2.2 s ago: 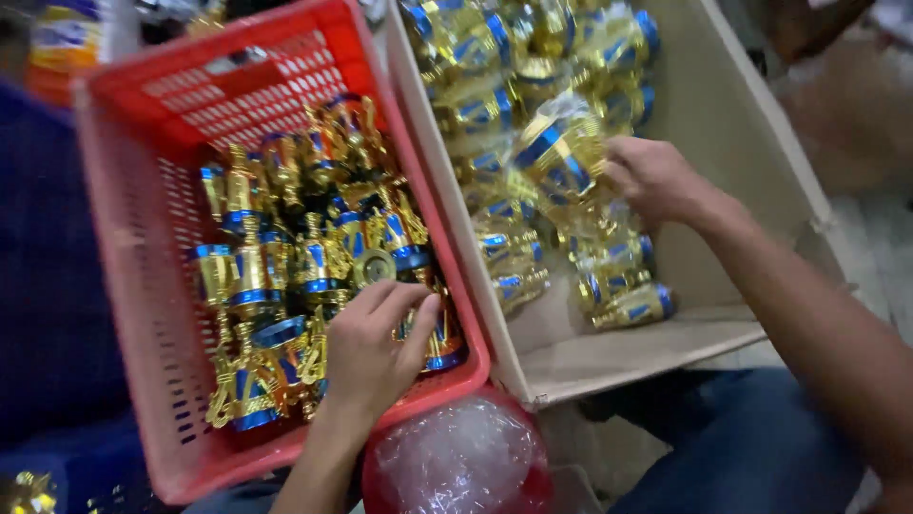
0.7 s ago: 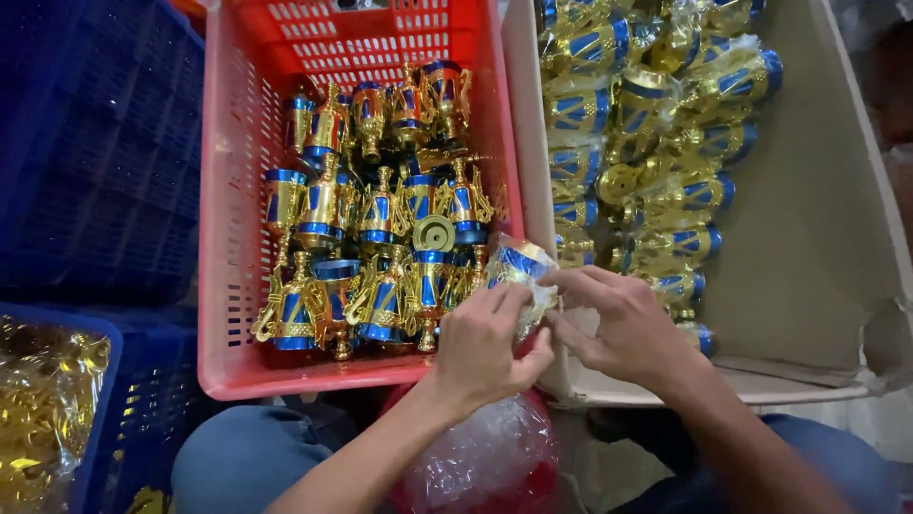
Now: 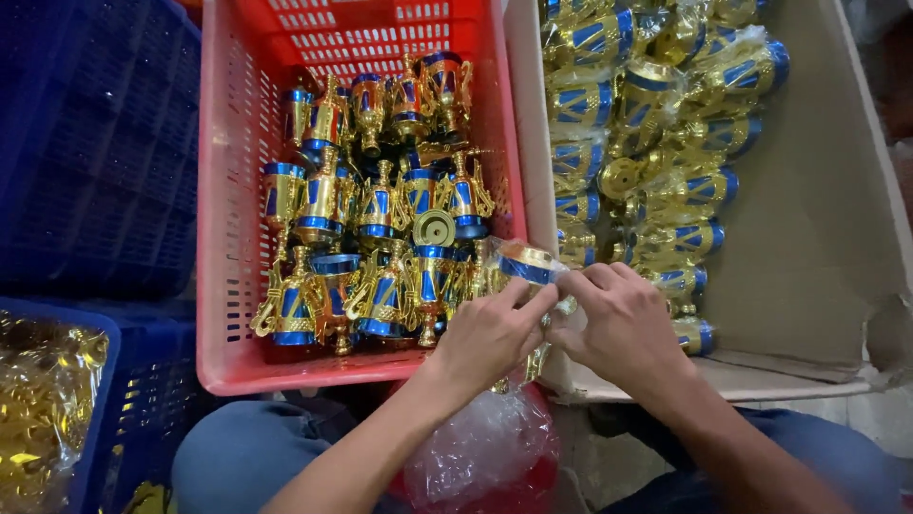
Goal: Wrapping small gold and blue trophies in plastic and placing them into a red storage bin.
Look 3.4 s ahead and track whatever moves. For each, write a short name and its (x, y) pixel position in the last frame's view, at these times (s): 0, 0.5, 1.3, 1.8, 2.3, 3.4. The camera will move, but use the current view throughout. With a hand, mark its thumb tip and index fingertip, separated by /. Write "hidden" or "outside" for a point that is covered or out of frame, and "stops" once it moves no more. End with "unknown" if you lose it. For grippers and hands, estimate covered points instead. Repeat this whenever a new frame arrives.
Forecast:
gold and blue trophy: (522, 293) (522, 293) (562, 272) (566, 295) (560, 285) (565, 282)
clear plastic bag: (539, 288) (540, 288) (581, 261) (581, 294) (570, 304) (635, 335)
left hand: (534, 314)/(561, 288) (539, 312)/(525, 299) (498, 286)/(493, 316) (514, 286)/(503, 301) (548, 313)/(549, 342) (543, 395)/(516, 413)
right hand: (558, 317)/(563, 297) (567, 310)/(577, 309) (606, 255)/(609, 241) (572, 318)/(564, 272) (570, 413)/(554, 385) (567, 361)/(581, 267)

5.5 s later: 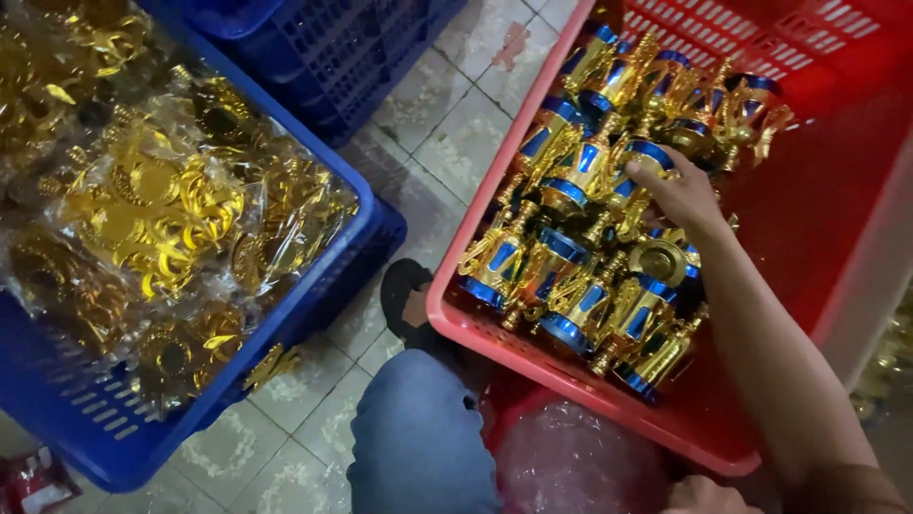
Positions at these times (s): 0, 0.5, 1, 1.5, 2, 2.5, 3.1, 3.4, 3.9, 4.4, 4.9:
gold and blue trophy: hidden hidden (770, 358) (770, 358) (770, 358) (770, 358) (778, 365) (870, 382) outside (902, 473) outside
clear plastic bag: hidden hidden (770, 358) (770, 358) (770, 358) (770, 358) (778, 365) (887, 385) outside (895, 483) outside
heap of crumpled clear plastic: (578, 460) (578, 460) (601, 481) (538, 437) outside outside stops
right hand: (629, 170)/(656, 155) (885, 254)/outside outside outside (897, 439)/(882, 414) (750, 332)/(746, 311) (741, 355)/(738, 349) (889, 396)/(883, 398) outside (835, 482)/(859, 477) (872, 505)/(888, 477)

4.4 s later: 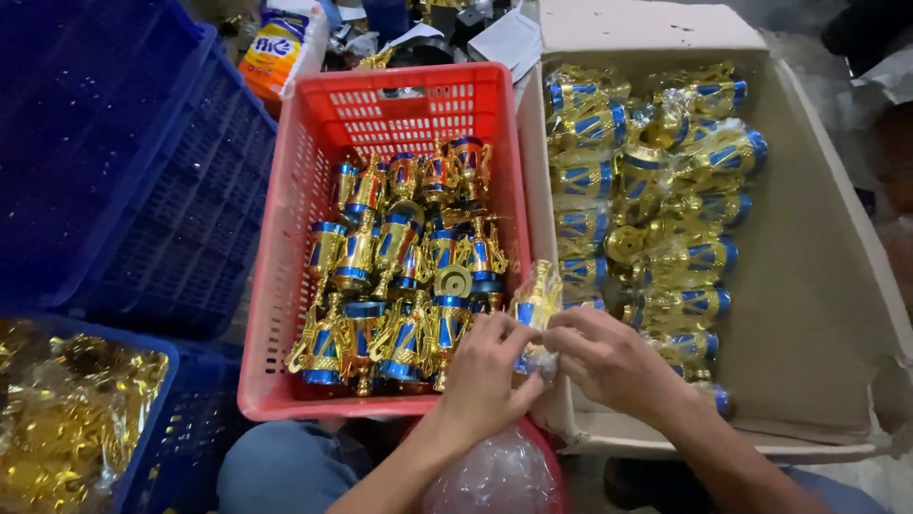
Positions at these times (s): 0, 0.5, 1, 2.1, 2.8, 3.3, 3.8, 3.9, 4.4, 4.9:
gold and blue trophy: (536, 326) (529, 311) (552, 309) (552, 326) (543, 337) (545, 335) (535, 338) (529, 336) (522, 335) (486, 333)
clear plastic bag: (538, 334) (535, 316) (560, 306) (554, 318) (545, 324) (548, 330) (537, 328) (535, 329) (529, 338) (499, 355)
left hand: (542, 370)/(539, 341) (547, 350)/(540, 341) (513, 345)/(520, 329) (521, 346)/(513, 358) (529, 343)/(513, 345) (522, 348)/(502, 362) (517, 336)/(506, 333) (514, 330)/(508, 327) (502, 316)/(502, 292) (491, 317)/(493, 308)
right hand: (552, 358)/(546, 345) (550, 358)/(548, 334) (586, 305)/(587, 297) (584, 313)/(585, 311) (597, 327)/(589, 302) (591, 337)/(583, 330) (582, 351)/(573, 340) (575, 360)/(562, 343) (541, 406)/(566, 396) (526, 404)/(560, 408)

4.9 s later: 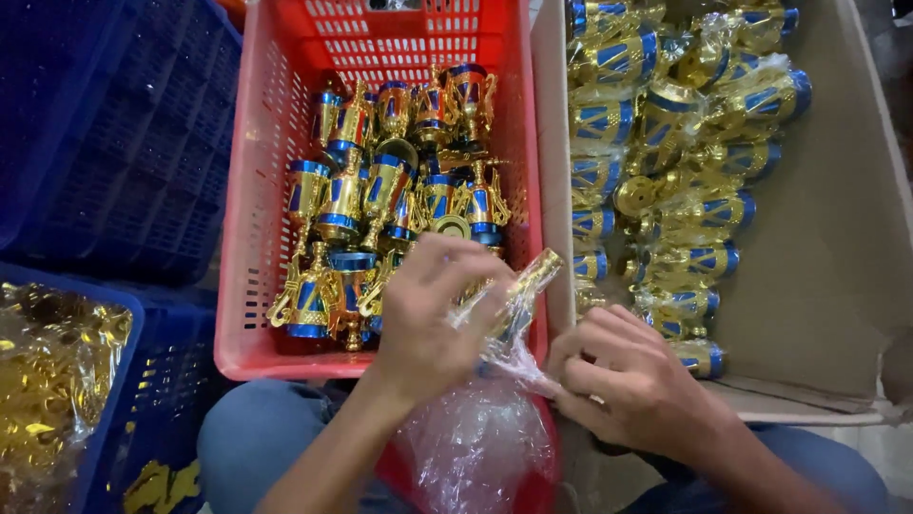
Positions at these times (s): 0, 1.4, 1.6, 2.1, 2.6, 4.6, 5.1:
gold and blue trophy: (499, 311) (508, 317) (498, 320) (474, 341) (513, 302) (436, 174) (419, 210)
clear plastic bag: (514, 337) (550, 369) (564, 353) (557, 358) (611, 303) hidden hidden
left hand: (504, 290)/(505, 278) (550, 360)/(557, 353) (571, 367)/(579, 367) (609, 419)/(631, 430) (455, 271)/(434, 212) (566, 477)/(590, 487) unknown
right hand: (536, 383)/(574, 390) (570, 384)/(577, 386) (565, 384)/(561, 358) (549, 385)/(518, 332) (517, 328)/(532, 240) (421, 168)/(449, 137) (447, 228)/(403, 233)

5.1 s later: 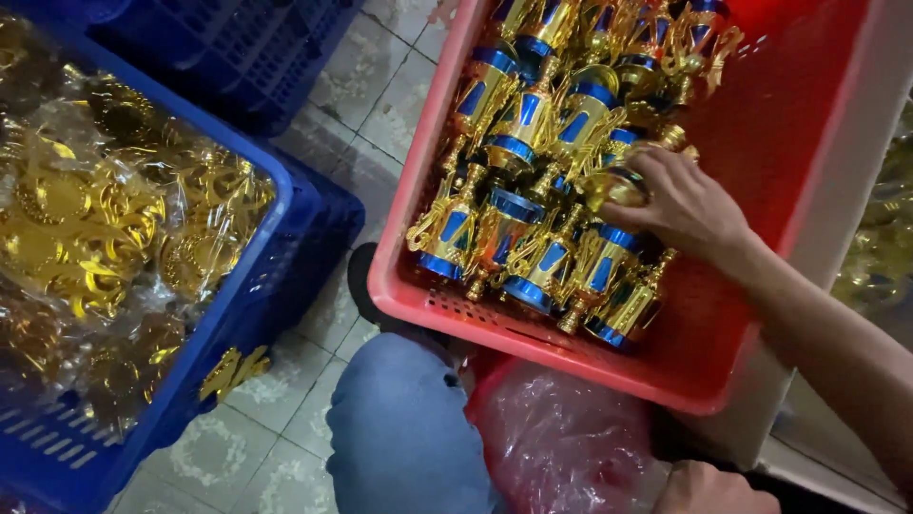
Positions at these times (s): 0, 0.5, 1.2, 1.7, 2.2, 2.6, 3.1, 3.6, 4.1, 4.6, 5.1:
gold and blue trophy: hidden hidden hidden (689, 316) (689, 316) (689, 316) (689, 316) (633, 321) (876, 317) (864, 487) (791, 438)
clear plastic bag: hidden hidden hidden (689, 316) (689, 316) (689, 316) (689, 316) (633, 321) (888, 311) (888, 487) (819, 436)
heap of crumpled clear plastic: (564, 440) (564, 440) (593, 441) (489, 377) (500, 392) (567, 428) (568, 454) stops

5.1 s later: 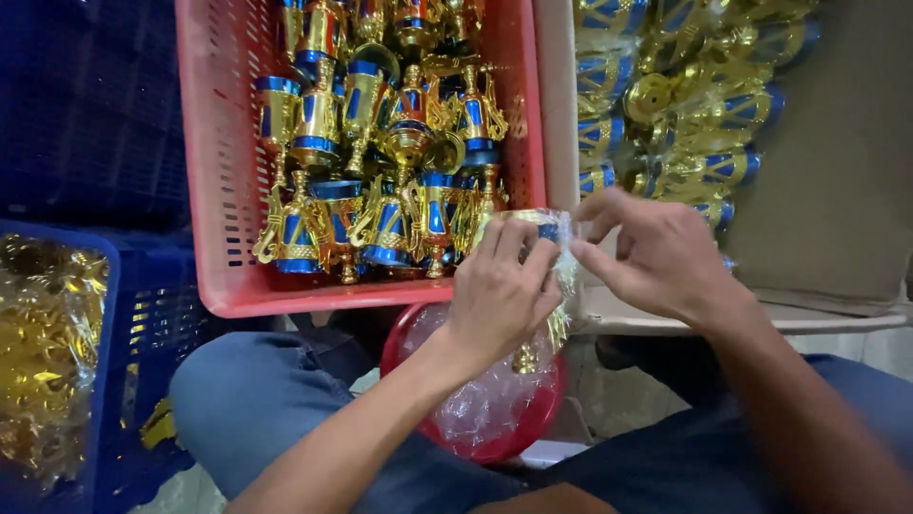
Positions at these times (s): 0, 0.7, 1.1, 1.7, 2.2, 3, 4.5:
gold and blue trophy: (536, 271) (557, 250) (542, 245) (537, 236) (564, 265) (533, 215) (573, 99)
clear plastic bag: (556, 260) (564, 246) (556, 248) (558, 235) (569, 249) (629, 245) (413, 360)
left hand: (548, 271)/(543, 265) (538, 287)/(531, 264) (530, 287)/(520, 280) (476, 216)/(472, 245) (533, 241)/(526, 264) (602, 306)/(584, 290) (531, 350)/(516, 351)
right hand: (580, 255)/(578, 236) (593, 228)/(588, 216) (600, 227)/(586, 208) (623, 205)/(626, 152) (600, 242)/(587, 232) (639, 247)/(608, 187) (600, 83)/(644, 38)

